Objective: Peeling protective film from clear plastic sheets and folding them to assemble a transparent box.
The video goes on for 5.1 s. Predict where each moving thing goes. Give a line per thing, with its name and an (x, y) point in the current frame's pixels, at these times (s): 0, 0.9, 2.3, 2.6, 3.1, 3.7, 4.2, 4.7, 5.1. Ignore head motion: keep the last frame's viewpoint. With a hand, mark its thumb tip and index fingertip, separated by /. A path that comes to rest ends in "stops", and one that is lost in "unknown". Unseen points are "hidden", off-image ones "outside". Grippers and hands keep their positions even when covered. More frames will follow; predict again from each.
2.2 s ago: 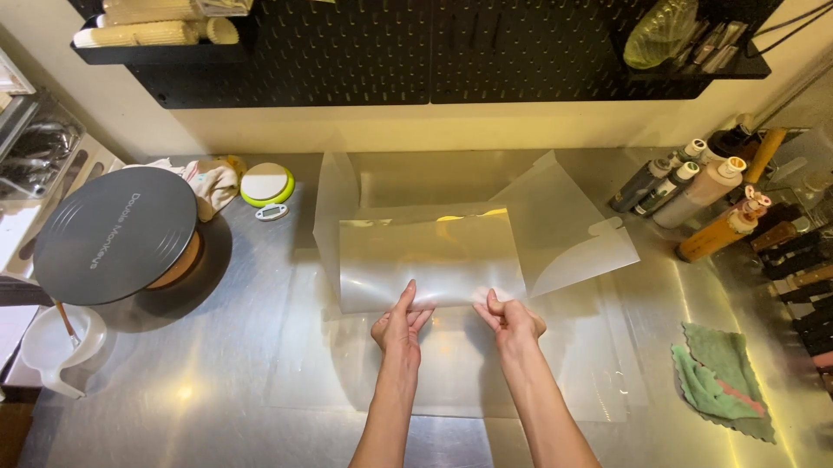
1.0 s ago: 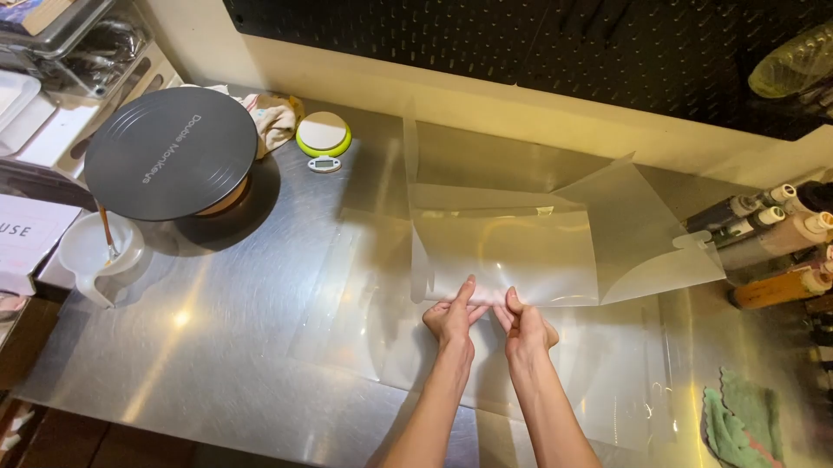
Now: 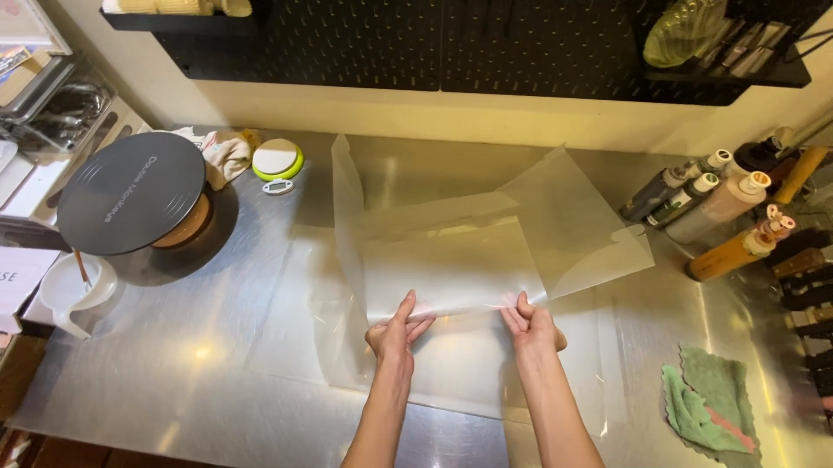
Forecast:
clear plastic folding box sheet: (456, 247) (444, 243) (458, 241) (454, 241) (445, 247) (445, 253) (488, 255) (470, 265) (453, 257)
left hand: (415, 295)/(404, 314) (406, 288)/(392, 310) (425, 295)/(420, 311) (426, 303)/(422, 310) (400, 307)/(396, 311) (393, 296)/(373, 308) (411, 308)/(379, 295) (327, 317)/(339, 319) (338, 370)/(345, 346)
right hand: (519, 298)/(525, 305) (445, 293)/(460, 302) (444, 298)/(453, 305) (439, 297)/(447, 303) (461, 299)/(470, 305) (493, 314)/(508, 326) (470, 315)/(483, 323) (458, 325)/(459, 342) (395, 327)/(384, 308)

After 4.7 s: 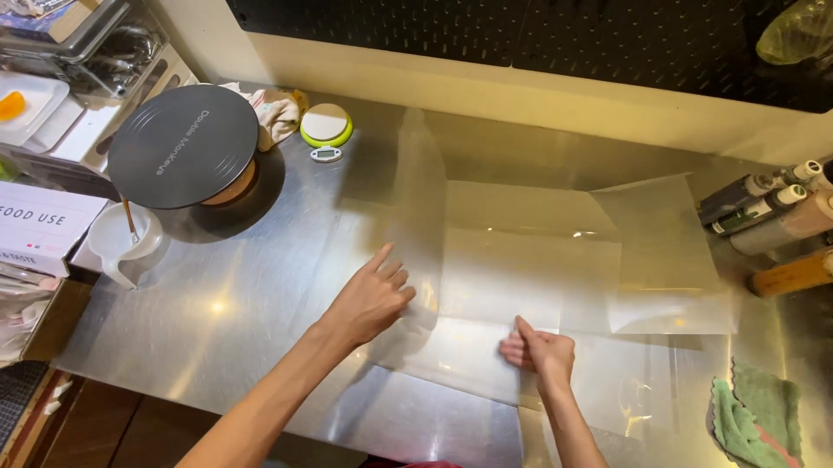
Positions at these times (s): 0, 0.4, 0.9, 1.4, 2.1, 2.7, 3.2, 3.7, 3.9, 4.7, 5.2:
clear plastic folding box sheet: (534, 260) (518, 250) (499, 243) (506, 243) (513, 238) (513, 237) (507, 238) (500, 236) (501, 236) (515, 244) (464, 240)
left hand: (386, 299)/(397, 301) (391, 353)/(398, 328) (375, 309)/(380, 314) (419, 318)/(417, 311) (403, 306)/(407, 305) (409, 297)/(403, 262) (405, 284)/(405, 252) (415, 262)/(402, 234) (403, 248)/(390, 225) (372, 223)/(357, 214) (348, 288)/(341, 296)
right hand: (515, 320)/(514, 337) (449, 315)/(438, 294) (424, 323)/(429, 320) (428, 318)/(435, 316) (421, 314)/(431, 296) (425, 314)/(435, 290) (421, 315)/(431, 291) (418, 314)/(433, 289) (414, 309)/(432, 288) (448, 302)/(452, 302) (515, 274)/(519, 269)

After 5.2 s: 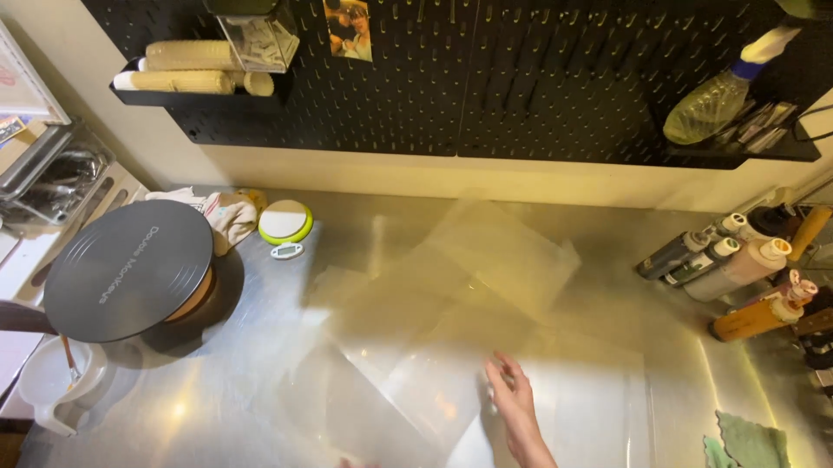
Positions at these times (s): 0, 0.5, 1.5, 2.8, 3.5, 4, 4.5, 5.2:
clear plastic folding box sheet: (436, 331) (431, 347) (420, 377) (414, 379) (414, 369) (422, 369) (412, 370) (416, 379)
right hand: (492, 360)/(496, 351) (593, 351)/(596, 339) (572, 338)/(570, 327) (540, 376)/(537, 365) (547, 352)/(555, 325) (554, 353)/(556, 324) (565, 352)/(560, 322) (555, 362)/(557, 329)

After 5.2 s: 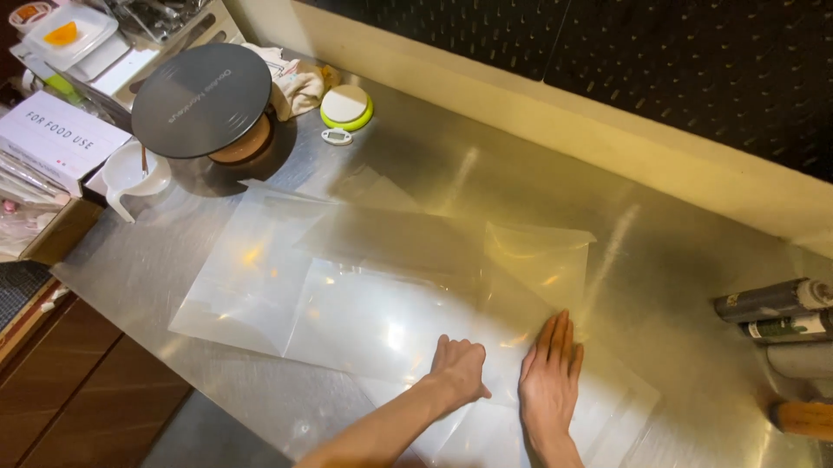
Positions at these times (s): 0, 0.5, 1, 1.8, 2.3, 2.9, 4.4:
clear plastic folding box sheet: (391, 299) (388, 292) (401, 299) (339, 293) (341, 310) (383, 319) (323, 360)
left hand: (489, 396)/(471, 378) (230, 434)/(279, 424) (197, 246)/(226, 228) (233, 400)/(262, 374) (258, 285)/(276, 235) (305, 234)/(317, 224) (255, 306)/(286, 307)
right hand: (537, 348)/(556, 317) (545, 395)/(547, 377) (471, 404)/(487, 395) (408, 363)/(410, 372) (446, 443)/(467, 435) (530, 339)/(547, 327) (252, 317)/(296, 283)

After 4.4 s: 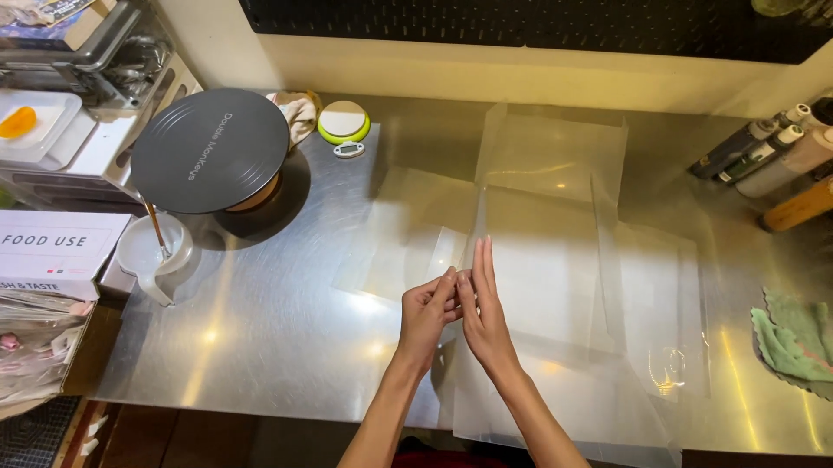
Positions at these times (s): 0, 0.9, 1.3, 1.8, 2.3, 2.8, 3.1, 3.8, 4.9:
clear plastic folding box sheet: (547, 279) (535, 279) (535, 275) (539, 268) (541, 249) (537, 255) (537, 256) (528, 255) (536, 246)
right hand: (460, 280)/(478, 239) (467, 281)/(475, 241) (464, 277)/(468, 238) (465, 282)/(467, 241) (477, 280)/(480, 241) (474, 282)/(483, 242) (473, 278)/(486, 240) stops

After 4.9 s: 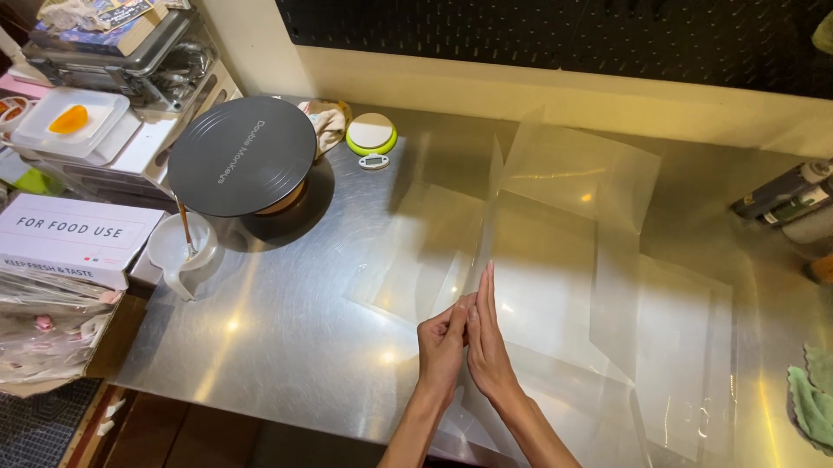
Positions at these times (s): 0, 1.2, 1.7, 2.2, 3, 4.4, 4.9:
clear plastic folding box sheet: (549, 286) (541, 291) (545, 289) (543, 295) (542, 289) (571, 262) (555, 279)
left hand: (464, 304)/(478, 293) (464, 304)/(479, 295) (468, 304)/(483, 296) (464, 305)/(479, 298) (466, 297)/(477, 291) (520, 143)/(525, 161) (485, 136)/(496, 146)
right hand: (474, 310)/(487, 270) (477, 309)/(474, 307) (478, 307)/(476, 308) (498, 308)/(494, 313) (485, 290)/(489, 291) (506, 223)/(535, 201) (481, 248)/(501, 205)

